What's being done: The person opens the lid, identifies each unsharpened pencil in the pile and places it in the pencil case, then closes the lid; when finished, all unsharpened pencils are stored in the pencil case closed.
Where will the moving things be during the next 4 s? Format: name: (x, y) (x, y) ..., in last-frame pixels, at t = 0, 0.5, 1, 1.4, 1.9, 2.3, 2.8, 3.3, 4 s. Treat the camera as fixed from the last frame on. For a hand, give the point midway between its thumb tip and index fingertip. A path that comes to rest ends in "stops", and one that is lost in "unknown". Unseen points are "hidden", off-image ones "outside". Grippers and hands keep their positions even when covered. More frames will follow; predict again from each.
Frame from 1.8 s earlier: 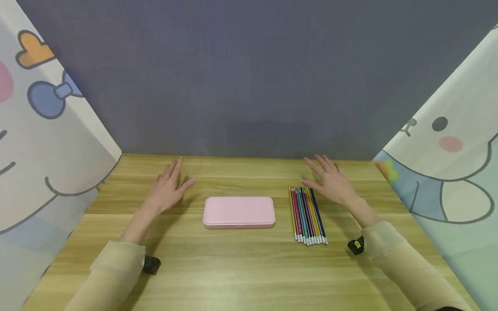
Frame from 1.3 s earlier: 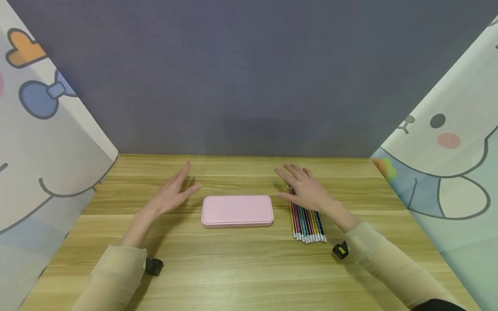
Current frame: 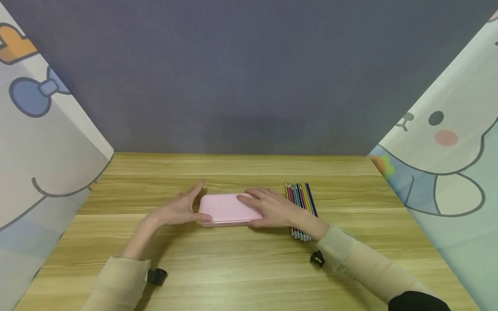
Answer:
left hand: (204, 200) (207, 212) stops

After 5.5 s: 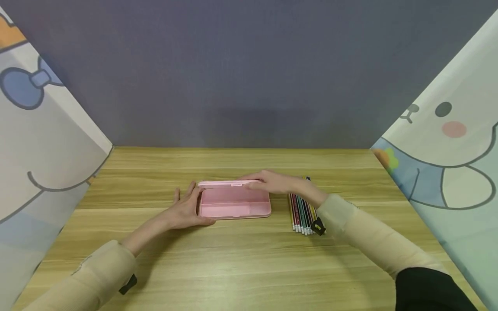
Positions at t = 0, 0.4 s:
right hand: (240, 185) (243, 174)

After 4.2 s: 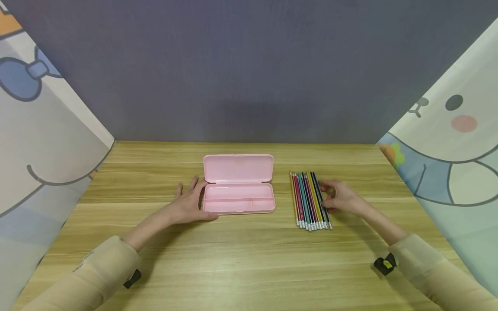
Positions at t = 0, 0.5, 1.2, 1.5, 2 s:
dark blue pencil: (323, 200) (323, 200) (326, 199) (326, 198) (318, 179)
right hand: (323, 195) (325, 196) (328, 195) (328, 192) (320, 175)

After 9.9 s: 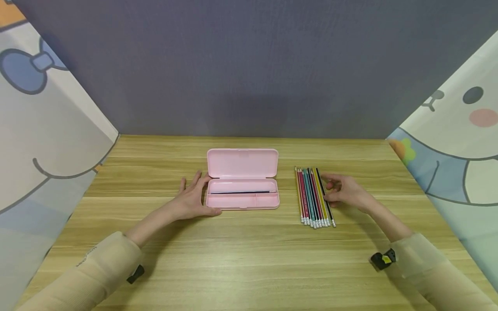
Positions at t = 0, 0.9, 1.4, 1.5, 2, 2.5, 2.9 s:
black striped pencil: (326, 197) (328, 195) (329, 186) (328, 184) (323, 167) (308, 156) (286, 148)
right hand: (326, 189) (329, 187) (331, 179) (331, 175) (326, 158) (308, 148) (285, 144)

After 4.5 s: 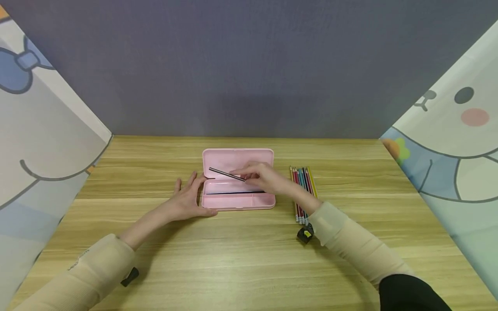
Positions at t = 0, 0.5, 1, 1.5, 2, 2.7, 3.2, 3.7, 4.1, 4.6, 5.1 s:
black striped pencil: (239, 178) (238, 183) (238, 186) stops
right hand: (237, 179) (236, 184) (237, 185) (238, 186) (240, 187) (248, 180) (268, 176) (289, 173) (307, 175) (317, 180) (320, 185)

